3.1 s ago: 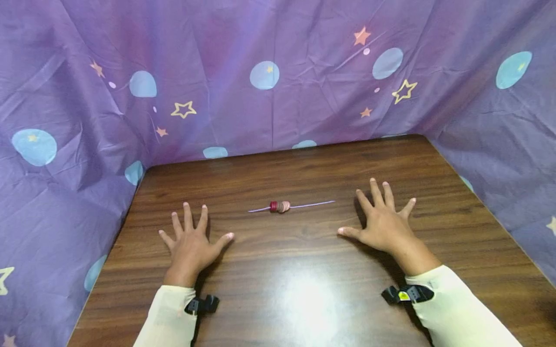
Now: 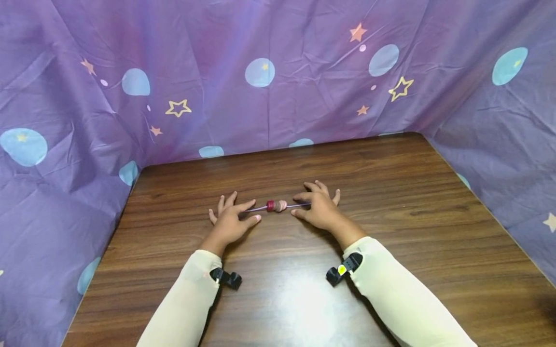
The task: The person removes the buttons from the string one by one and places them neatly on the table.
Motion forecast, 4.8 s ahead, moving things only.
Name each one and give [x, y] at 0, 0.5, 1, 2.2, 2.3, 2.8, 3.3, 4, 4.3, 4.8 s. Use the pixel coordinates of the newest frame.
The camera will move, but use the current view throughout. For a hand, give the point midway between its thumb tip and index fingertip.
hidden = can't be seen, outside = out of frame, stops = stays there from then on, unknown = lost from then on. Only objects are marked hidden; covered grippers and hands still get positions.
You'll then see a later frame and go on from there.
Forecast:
right hand: [300, 204] [295, 204] [295, 206] [299, 199] [299, 198] [297, 198] [296, 198] [293, 205] [292, 206] [286, 205]

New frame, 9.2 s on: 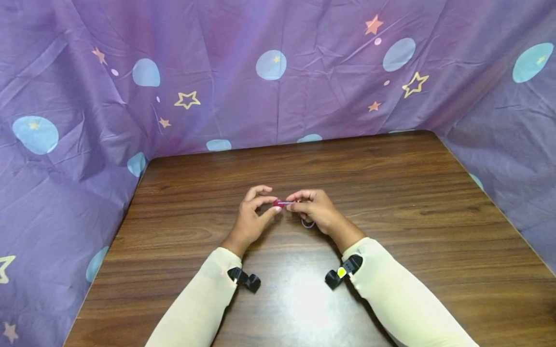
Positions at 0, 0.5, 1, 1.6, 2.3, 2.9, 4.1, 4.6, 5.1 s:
dark red button: [278, 203] [276, 201] [276, 201] [274, 201] [272, 202] [269, 203] [267, 196] stops
left hand: [287, 204] [286, 202] [285, 201] [284, 201] [281, 201] [278, 201] [275, 195] stops
right hand: [295, 203] [295, 202] [298, 200] [301, 198] [307, 196] [306, 203] [304, 206] stops

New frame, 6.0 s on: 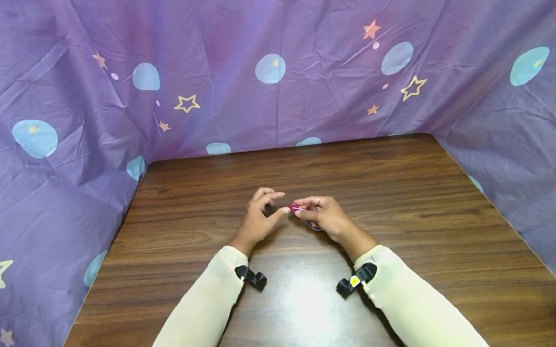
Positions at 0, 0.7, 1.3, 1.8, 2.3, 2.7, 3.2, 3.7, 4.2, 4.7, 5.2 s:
purple string with buttons: [309, 211] [309, 211] [309, 211] [308, 211] [309, 211] [309, 211] [310, 211] [312, 211] [316, 210] [321, 210] [325, 210]
right hand: [303, 208] [302, 207] [302, 207] [302, 207] [302, 209] [303, 209] [304, 207] [308, 204] [312, 202] [317, 206] [322, 206]

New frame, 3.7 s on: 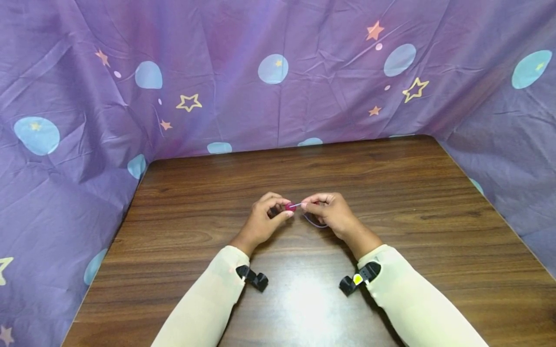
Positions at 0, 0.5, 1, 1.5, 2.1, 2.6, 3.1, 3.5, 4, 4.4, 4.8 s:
purple string with buttons: [313, 211] [317, 210] [322, 210] [326, 211] [328, 214] stops
left hand: [299, 208] [299, 208] [299, 207] [298, 207] [295, 203] [292, 200] [291, 199] [293, 198] stops
right hand: [309, 205] [313, 203] [318, 206] [323, 207] [326, 211] [331, 210] [329, 213] [327, 214] [327, 214] [331, 213] [334, 214]

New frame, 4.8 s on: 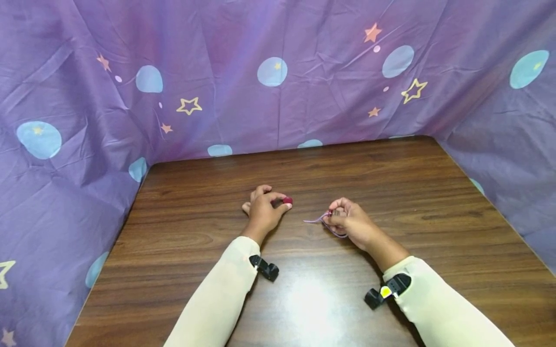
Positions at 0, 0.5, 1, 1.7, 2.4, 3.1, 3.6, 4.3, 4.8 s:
dark red button: [330, 212] [327, 213] [324, 214] [319, 215] [318, 214] [318, 212] [319, 212] [312, 220] [311, 221]
left hand: [297, 201] [297, 200] [297, 199] [293, 194] [294, 191] [310, 208] [313, 214] [319, 219] [319, 222]
right hand: [334, 215] [329, 212] [327, 216] [327, 215] [327, 214] [327, 213] [327, 212] [322, 220] [321, 220]

